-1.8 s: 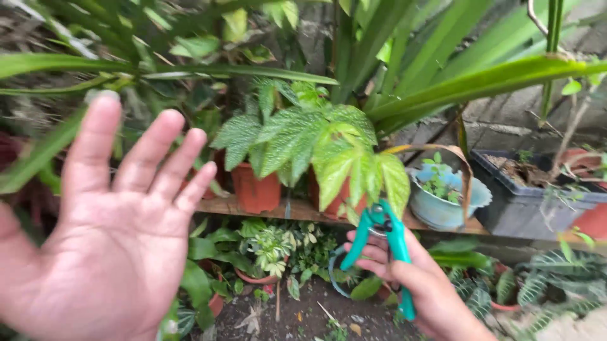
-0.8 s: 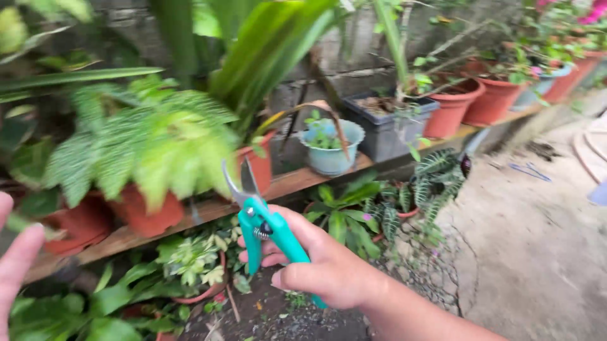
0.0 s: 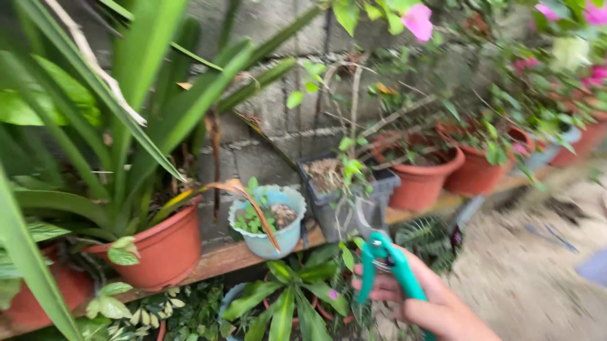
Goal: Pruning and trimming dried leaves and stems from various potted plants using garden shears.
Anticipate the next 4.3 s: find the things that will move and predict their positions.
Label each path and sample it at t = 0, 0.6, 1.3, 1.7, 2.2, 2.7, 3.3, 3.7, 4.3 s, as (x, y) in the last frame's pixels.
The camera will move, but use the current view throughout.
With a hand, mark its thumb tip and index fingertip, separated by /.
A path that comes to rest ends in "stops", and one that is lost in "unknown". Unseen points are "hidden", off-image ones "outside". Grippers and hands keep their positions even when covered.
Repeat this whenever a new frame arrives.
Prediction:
teal garden shears: (379, 251) (370, 178) (317, 118) (340, 183) (316, 180) (277, 186) (337, 194) (324, 200) (232, 240)
dried tan leaf with yellow base: (233, 187) (233, 187) (233, 187) (233, 187) (233, 187) (233, 187) (239, 190) (236, 213) (181, 291)
left hand: (89, 340)/(137, 296) (152, 314)/(203, 215) outside/(75, 229) outside outside/(201, 322) (228, 321)/(209, 284) (257, 193)/(257, 194) (254, 230)/(253, 230) (193, 337)/(189, 339)
right hand: (405, 312)/(376, 245) (389, 245)/(359, 182) (345, 160)/(303, 124) (357, 210)/(335, 194) (327, 192)/(309, 186) (283, 197)/(275, 185) (355, 197)/(336, 206) (338, 208)/(317, 208) (243, 250)/(231, 243)

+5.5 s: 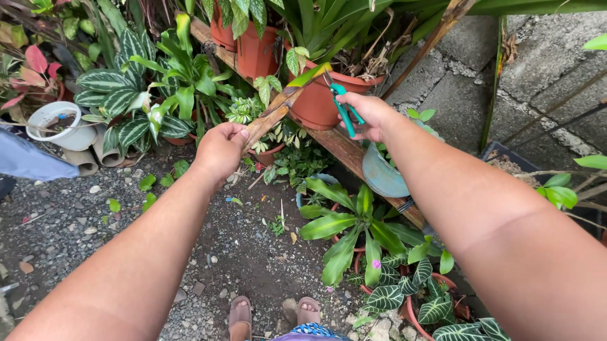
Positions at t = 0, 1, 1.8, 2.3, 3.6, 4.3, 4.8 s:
teal garden shears: (340, 97) (337, 92) (356, 104) (392, 100) (529, 115) (463, 92) (389, 99)
dried tan leaf with yellow base: (275, 112) (276, 117) (241, 155) (309, 105) hidden (255, 212) (255, 212)
long dark brown dried leaf: (441, 28) (441, 28) (441, 28) (441, 28) outside (381, 60) (338, 93)
left hand: (248, 132)/(250, 135) (250, 139)/(253, 141) (227, 161)/(230, 160) (279, 116)/(287, 113) (463, 6)/outside (405, 43)/(395, 48) (333, 111)/(318, 118)
right hand: (338, 98)/(339, 111) (337, 100)/(337, 108) (355, 115)/(353, 114) (391, 117)/(387, 115) (546, 135)/(504, 132) (472, 118)/(451, 114) (413, 127)/(390, 114)

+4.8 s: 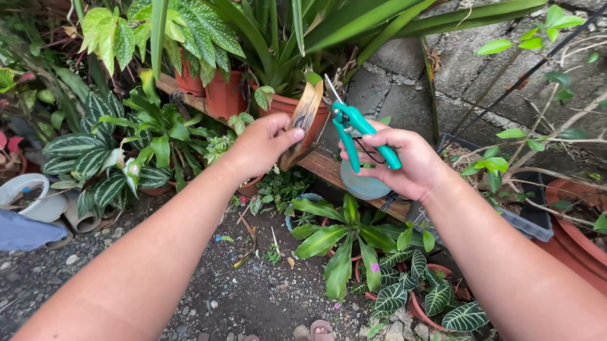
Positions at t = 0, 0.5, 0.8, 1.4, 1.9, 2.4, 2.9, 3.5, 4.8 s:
teal garden shears: (345, 117) (331, 118) (327, 114) (332, 103) (332, 109) (332, 101) (341, 86) (318, 100) (315, 97)
long dark brown dried leaf: (303, 118) (277, 137) (269, 142) (271, 145) (268, 142) (261, 126) (269, 125) (276, 134) (271, 131)
left hand: (301, 135)/(290, 143) (278, 149)/(269, 154) (271, 152)/(263, 157) (272, 161)/(259, 163) (266, 161)/(256, 162) (264, 146)/(257, 142) (262, 145)/(257, 131) (269, 156)/(267, 143) (266, 153)/(265, 142)
right hand: (368, 135)/(349, 128) (348, 129)/(335, 129) (349, 120)/(338, 125) (357, 101)/(348, 114) (351, 111)/(350, 119) (351, 111)/(343, 115) (360, 123)/(358, 64) (342, 132)/(323, 81) (336, 129)/(325, 77)

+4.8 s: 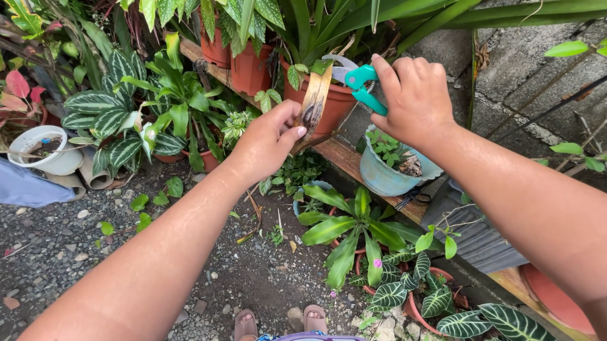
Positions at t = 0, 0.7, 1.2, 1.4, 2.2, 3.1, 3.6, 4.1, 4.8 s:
teal garden shears: (360, 80) (369, 92) (357, 87) (348, 92) (340, 97) (399, 111) (380, 105) (362, 109) (357, 82)
long dark brown dried leaf: (311, 110) (300, 109) (314, 115) (314, 120) (286, 112) (39, 61) outside (7, 211) hidden
left hand: (303, 132)/(303, 120) (293, 131)/(294, 118) (310, 135)/(314, 123) (310, 141)/(315, 129) (279, 132)/(282, 116) outside outside outside (55, 82)/(111, 86)
right hand: (376, 117)/(376, 59) (381, 132)/(384, 76) (371, 126)/(371, 65) (365, 126)/(361, 67) (361, 129)/(358, 85) (387, 130)/(386, 117) (371, 121)/(367, 114) (360, 123)/(353, 108) (373, 96)/(323, 79)

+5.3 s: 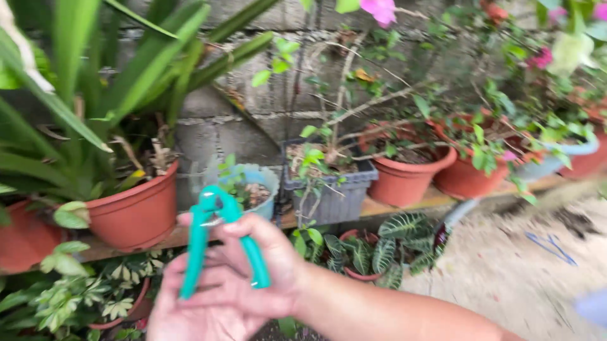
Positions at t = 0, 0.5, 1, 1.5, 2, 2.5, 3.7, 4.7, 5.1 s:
teal garden shears: (214, 207) (420, 216) (481, 190) (542, 216) (498, 211) (448, 180) (363, 230) (171, 280) outside
small withered orange leaf: (364, 76) (364, 76) (364, 76) (329, 99) (286, 127) (234, 162) hidden hidden hidden
right hand: (234, 224)/(184, 221) (425, 233)/(404, 232) (480, 210)/(458, 211) (536, 230)/(508, 231) (496, 224)/(474, 228) (450, 200)/(430, 197) (364, 243)/(354, 248) (169, 310)/(172, 300) outside

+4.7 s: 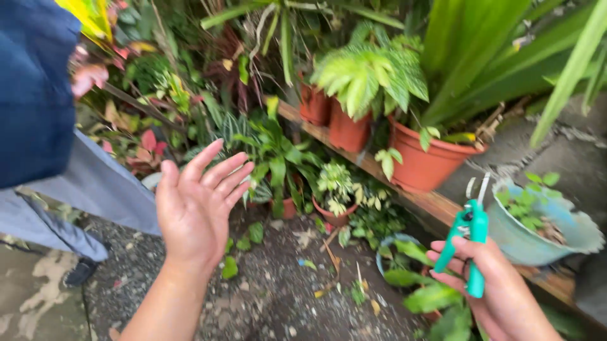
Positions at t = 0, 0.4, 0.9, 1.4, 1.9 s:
teal garden shears: (471, 223) (360, 169) (346, 103) (324, 119) (289, 183)
left hand: (164, 164)/(223, 143) (23, 181)/(104, 148) outside/(54, 186) outside/(49, 225) outside/(91, 321)
right hand: (461, 240)/(449, 235) (351, 193)/(356, 172) (343, 134)/(340, 117) (329, 146)/(320, 132) (296, 207)/(287, 195)

